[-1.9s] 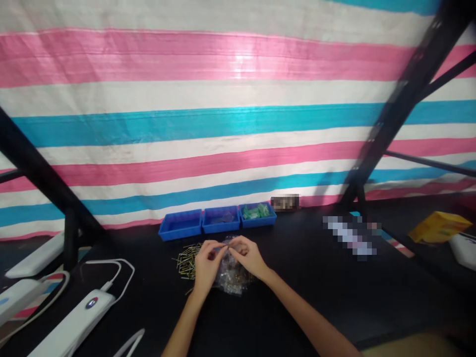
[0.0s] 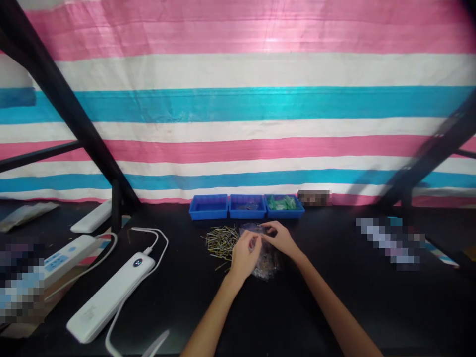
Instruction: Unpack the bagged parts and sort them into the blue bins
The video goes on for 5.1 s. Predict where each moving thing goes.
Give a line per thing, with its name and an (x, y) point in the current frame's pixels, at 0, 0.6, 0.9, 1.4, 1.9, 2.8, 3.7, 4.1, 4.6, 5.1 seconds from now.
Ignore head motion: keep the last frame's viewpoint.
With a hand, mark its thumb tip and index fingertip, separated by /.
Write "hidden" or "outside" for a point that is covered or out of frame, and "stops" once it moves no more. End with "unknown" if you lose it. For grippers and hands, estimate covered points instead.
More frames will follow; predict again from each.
small clear bag of parts: (259, 232) (250, 227) (253, 221) (252, 231) (249, 208) hidden hidden hidden hidden hidden
left hand: (260, 238)/(264, 241) (249, 230)/(252, 229) (251, 230)/(245, 222) (253, 231)/(251, 229) (243, 226)/(238, 220) (252, 232)/(252, 229) (260, 233)/(258, 232) (262, 235)/(259, 234) (253, 230)/(250, 229) (253, 233)/(253, 234)
right hand: (262, 234)/(261, 226) (252, 228)/(248, 224) (258, 224)/(255, 222) (258, 231)/(255, 229) (251, 210)/(249, 209) (263, 237)/(265, 227) (268, 225)/(267, 226) (264, 229)/(261, 225) (265, 230)/(261, 223) (264, 233)/(262, 232)

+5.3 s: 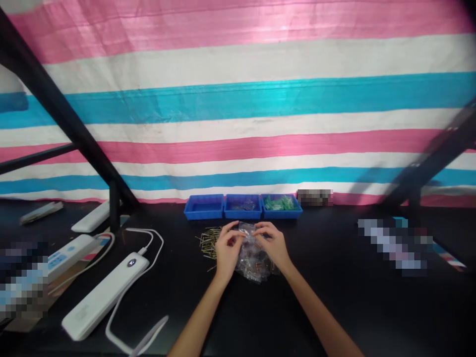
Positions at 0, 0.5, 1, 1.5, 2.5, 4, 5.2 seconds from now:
small clear bag of parts: (248, 233) (246, 233) (265, 224) (264, 221) (261, 223) (250, 206) hidden
left hand: (243, 236)/(246, 236) (244, 235)/(242, 227) (223, 226)/(238, 217) (230, 226)/(244, 222) (236, 233)/(245, 232) (232, 232)/(241, 236) (242, 236)/(255, 245)
right hand: (255, 234)/(254, 236) (250, 235)/(249, 232) (270, 220)/(267, 222) (270, 219)/(265, 220) (269, 221)/(263, 222) (249, 208)/(248, 201) (271, 256)/(273, 251)

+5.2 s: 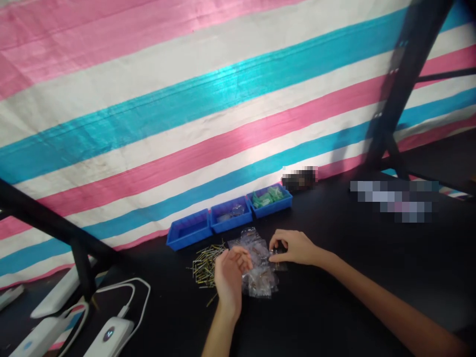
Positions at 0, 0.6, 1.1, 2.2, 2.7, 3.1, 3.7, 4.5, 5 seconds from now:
small clear bag of parts: (278, 260) (276, 256) (268, 253) (262, 251) (260, 256) (262, 260) (262, 256) (236, 209) hidden
left hand: (230, 249)/(247, 254) (234, 248)/(248, 253) (261, 254)/(259, 252) (258, 255)/(254, 245) (259, 254)/(259, 249) (263, 257)/(259, 252) (261, 256)/(258, 254) (232, 213)/(214, 204) (257, 253)/(259, 253)
right hand: (273, 260)/(274, 252) (271, 257)/(272, 248) (267, 245)/(267, 245) (267, 254)/(261, 247) (264, 257)/(259, 253) (264, 261)/(266, 259) (264, 257)/(263, 250) (267, 257)/(265, 257) (263, 264)/(261, 263)

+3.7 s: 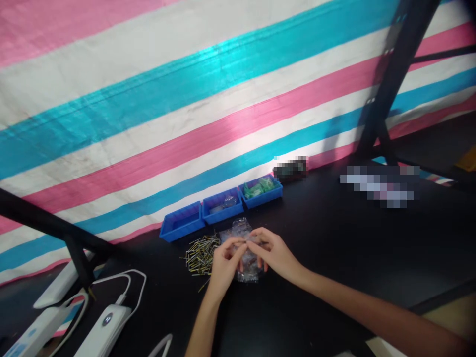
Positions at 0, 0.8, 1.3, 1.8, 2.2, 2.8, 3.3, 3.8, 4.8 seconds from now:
small clear bag of parts: (248, 245) (225, 201) hidden hidden hidden hidden hidden hidden hidden
small clear bag of parts: hidden hidden hidden (246, 243) (247, 240) (247, 238) (247, 241) (246, 238) (219, 206)
left hand: (247, 245)/(245, 243) (219, 205)/(203, 197) (244, 243)/(247, 242) (250, 250)/(253, 240) (243, 242)/(247, 238) (248, 241)/(247, 229) (243, 241)/(246, 239) (243, 240)/(242, 237) (222, 213)/(213, 202)
right hand: (249, 245)/(249, 239) (252, 246)/(251, 246) (248, 253)/(248, 252) (248, 251)/(248, 249) (253, 238)/(254, 235) (250, 240)/(248, 240) (252, 242)/(254, 243) (252, 238)/(254, 237) (250, 247)/(249, 245)

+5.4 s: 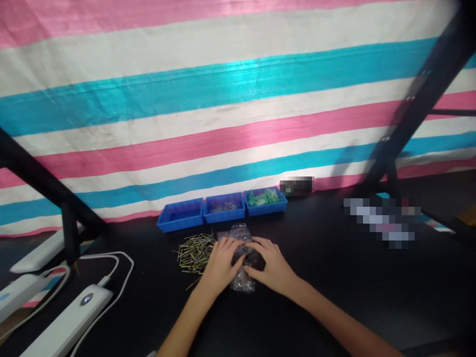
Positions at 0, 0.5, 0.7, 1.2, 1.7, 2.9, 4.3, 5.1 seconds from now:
small clear bag of parts: hidden hidden hidden hidden hidden hidden (260, 242) (246, 252)
left hand: (243, 256)/(247, 247) (242, 252)/(242, 240) (248, 253)/(248, 251) (246, 252)/(248, 251) (244, 246)/(244, 247) (269, 299)/(259, 288) (253, 257)/(251, 252) (245, 253)/(247, 250)
right hand: (250, 268)/(245, 247) (253, 258)/(247, 241) (255, 254)/(249, 241) (257, 253)/(251, 258) (250, 252)/(248, 243) (241, 243)/(238, 233) (255, 252)/(254, 234) (252, 250)/(248, 248)

